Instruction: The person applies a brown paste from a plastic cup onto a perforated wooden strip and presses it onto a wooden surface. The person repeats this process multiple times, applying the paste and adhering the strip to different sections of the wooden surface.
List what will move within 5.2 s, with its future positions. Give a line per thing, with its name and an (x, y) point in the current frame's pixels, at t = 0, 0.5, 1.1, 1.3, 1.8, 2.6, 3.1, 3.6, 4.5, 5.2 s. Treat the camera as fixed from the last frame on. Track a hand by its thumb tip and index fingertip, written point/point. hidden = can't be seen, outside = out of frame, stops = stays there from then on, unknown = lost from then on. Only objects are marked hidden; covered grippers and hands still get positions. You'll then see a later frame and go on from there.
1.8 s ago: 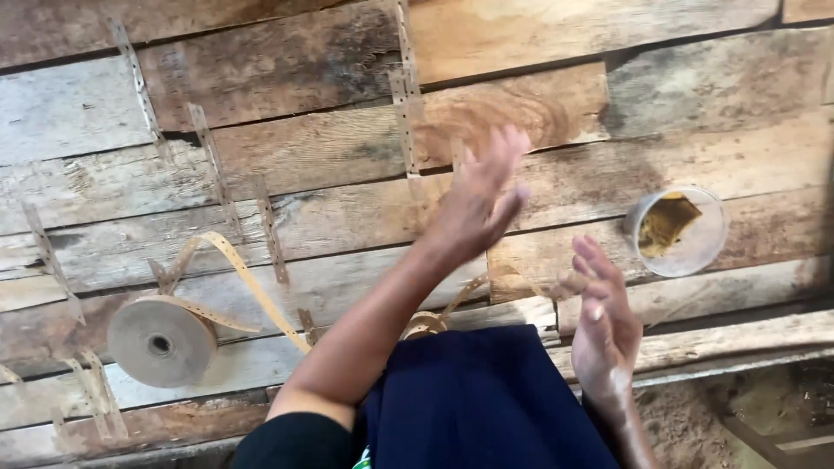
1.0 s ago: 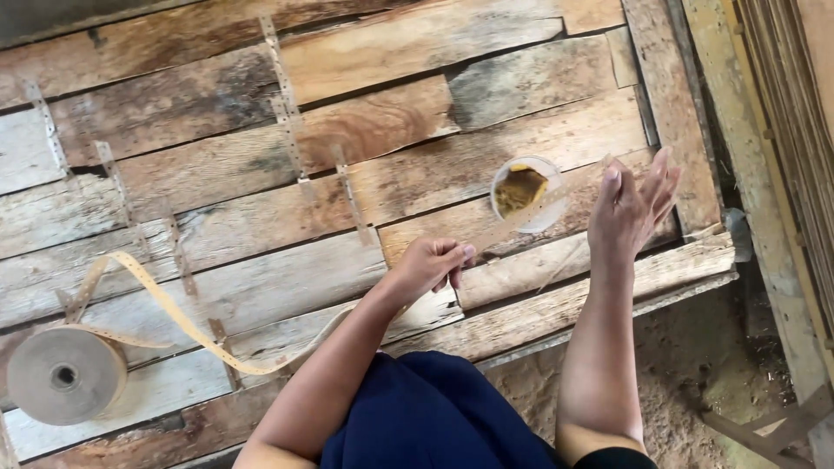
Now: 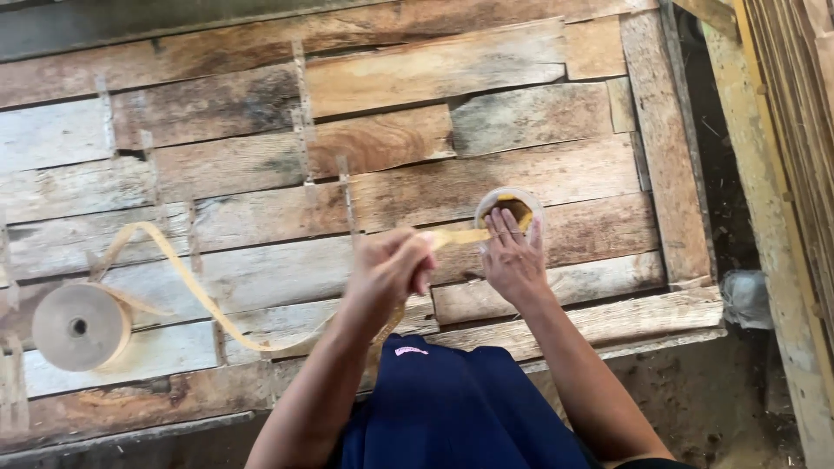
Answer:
perforated brown tape strip: (456, 237) (351, 332) (358, 382) (355, 312) (370, 272) (370, 263) (368, 273) (370, 279) (372, 317) (374, 311)
left hand: (427, 242)/(435, 268) (342, 359)/(352, 326) (337, 290)/(354, 279) (352, 278)/(357, 272) (358, 244)/(362, 222) (365, 224)/(358, 199) (365, 241)/(369, 223) (374, 259)/(371, 225) (378, 275)/(381, 246) (380, 291)/(379, 245)
right hand: (485, 251)/(487, 220) (348, 255)/(351, 222) (340, 325)/(341, 317) (355, 318)/(355, 316) (378, 298)/(376, 304) (372, 287)/(370, 298) (370, 286)/(367, 298) (363, 286)/(364, 299) (362, 290)/(365, 309) (363, 303)/(366, 318)

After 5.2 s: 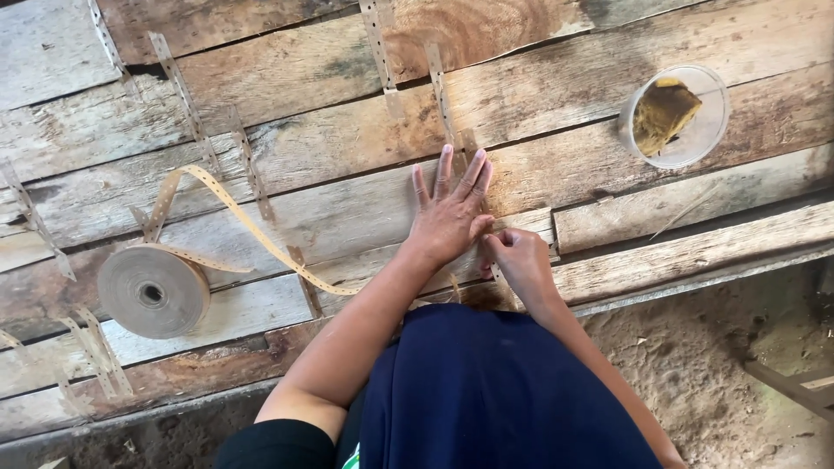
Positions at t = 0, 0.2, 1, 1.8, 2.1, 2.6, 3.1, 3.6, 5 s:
perforated brown tape strip: (490, 248) (490, 251) (489, 251) (313, 262) (315, 257) (322, 260) (321, 258) (551, 332) (778, 185)
left hand: (492, 222)/(489, 166) (492, 223)/(489, 167) (493, 247)/(489, 166) (482, 238)/(468, 158) (473, 227)/(467, 160) (496, 252)/(473, 162) (457, 267)/(487, 177) (555, 206)/(549, 163) (685, 242)/(676, 234)
right hand: (477, 239)/(481, 255) (480, 243)/(488, 263) (482, 254)/(488, 268) (467, 154)/(513, 141) (457, 132)/(511, 108) (466, 202)/(519, 165) (489, 258)/(529, 217) (718, 357)/(718, 351) outside

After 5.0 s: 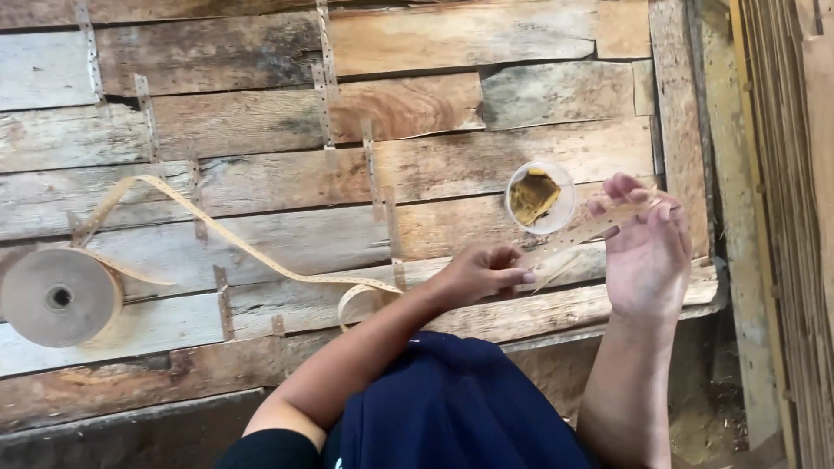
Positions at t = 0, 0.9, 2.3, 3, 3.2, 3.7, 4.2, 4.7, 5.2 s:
perforated brown tape strip: (573, 234) (556, 178) (458, 285) (458, 301) (458, 298) (457, 299) (459, 307) (460, 311) (463, 318)
left hand: (533, 280)/(529, 275) (523, 214)/(526, 228) (455, 333)/(450, 288) (452, 255)/(453, 249) (455, 249)/(451, 247) (453, 248)/(443, 246) (456, 262)/(463, 256) (460, 276)/(459, 251) (468, 293)/(460, 249)
right hand: (654, 207)/(637, 201) (520, 236)/(520, 194) (468, 302)/(466, 297) (468, 339)/(467, 342) (464, 336)/(463, 339) stops

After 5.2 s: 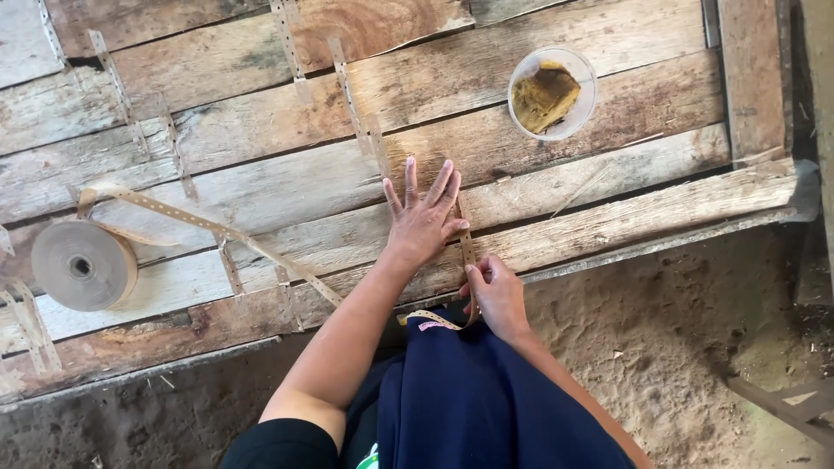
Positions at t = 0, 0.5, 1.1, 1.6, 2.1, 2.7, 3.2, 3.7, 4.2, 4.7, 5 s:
perforated brown tape strip: (468, 250) (469, 258) (472, 287) (472, 288) (451, 303) (298, 274) (285, 268) (283, 266) (299, 274) (295, 272) (293, 270)
left hand: (470, 223)/(458, 175) (471, 223)/(467, 184) (477, 241)/(470, 193) (479, 257)/(469, 191) (474, 263)/(470, 195) (527, 195)/(537, 155) (483, 166)/(501, 134) (494, 151)/(492, 108) (515, 204)/(513, 165) (484, 151)/(474, 110) (496, 145)/(493, 102)
right hand: (466, 267)/(468, 278) (468, 267)/(475, 279) (469, 265)/(476, 277) (465, 268)/(468, 273) (471, 251)/(495, 250) (482, 278)/(499, 259) (477, 280)/(493, 266) (483, 288)/(491, 278) (500, 284)/(508, 273) (501, 283)/(511, 272) (493, 284)/(505, 276)

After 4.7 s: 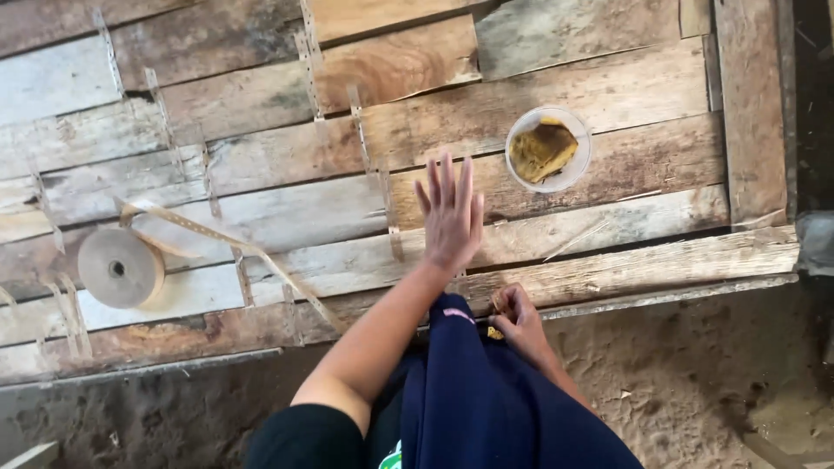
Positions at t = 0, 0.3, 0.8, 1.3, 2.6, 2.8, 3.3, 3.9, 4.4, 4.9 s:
perforated brown tape strip: (300, 289) (297, 288) (304, 291) (304, 309) (519, 352) (528, 343) (506, 315) (632, 116) (579, 112) (567, 111)
left hand: (480, 195)/(471, 159) (495, 187)/(493, 149) (500, 239)/(501, 204) (492, 271)/(505, 251) (503, 208)/(501, 168) (508, 212)/(506, 171) (550, 254)/(570, 249) (513, 204)/(525, 223) (509, 182)/(521, 206) (522, 170)/(531, 195)
right hand: (492, 318)/(503, 308) (485, 317)/(498, 311) (492, 319)/(505, 311) (538, 309)/(554, 301) (566, 338)/(580, 324) (571, 326)/(585, 316) (606, 301)/(605, 271) (763, 46)/(778, 19) (766, 42)/(758, 50) (540, 196)/(516, 160)

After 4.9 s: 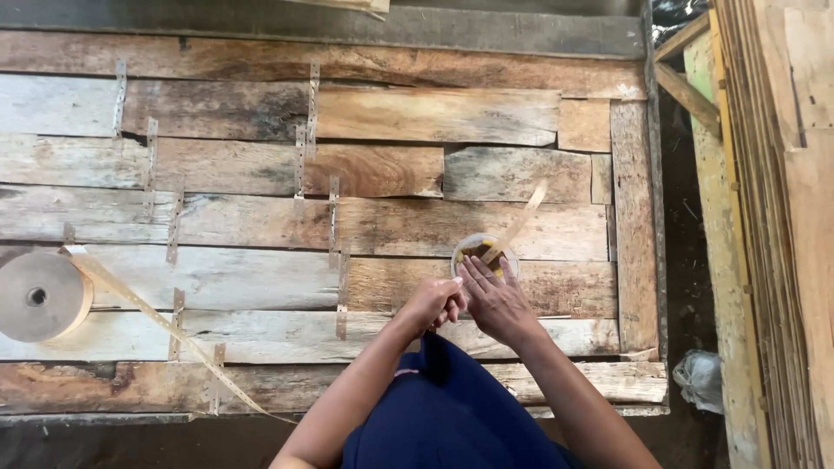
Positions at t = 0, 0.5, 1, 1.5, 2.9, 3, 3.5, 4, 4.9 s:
perforated brown tape strip: (502, 242) (439, 312) (463, 253) (445, 254) (443, 180) (443, 179) (445, 189) (443, 192) (443, 208)
left hand: (461, 281)/(465, 303) (379, 375)/(409, 407) (452, 295)/(465, 277) (434, 212)/(430, 196) (442, 134)/(438, 122) (433, 132)/(438, 123) (447, 155)/(453, 133) (448, 155)/(451, 127) (449, 189)/(452, 158)
right hand: (473, 304)/(459, 270) (479, 297)/(470, 267) (453, 200)/(457, 158) (448, 292)/(446, 284) (443, 218)/(439, 221) stops

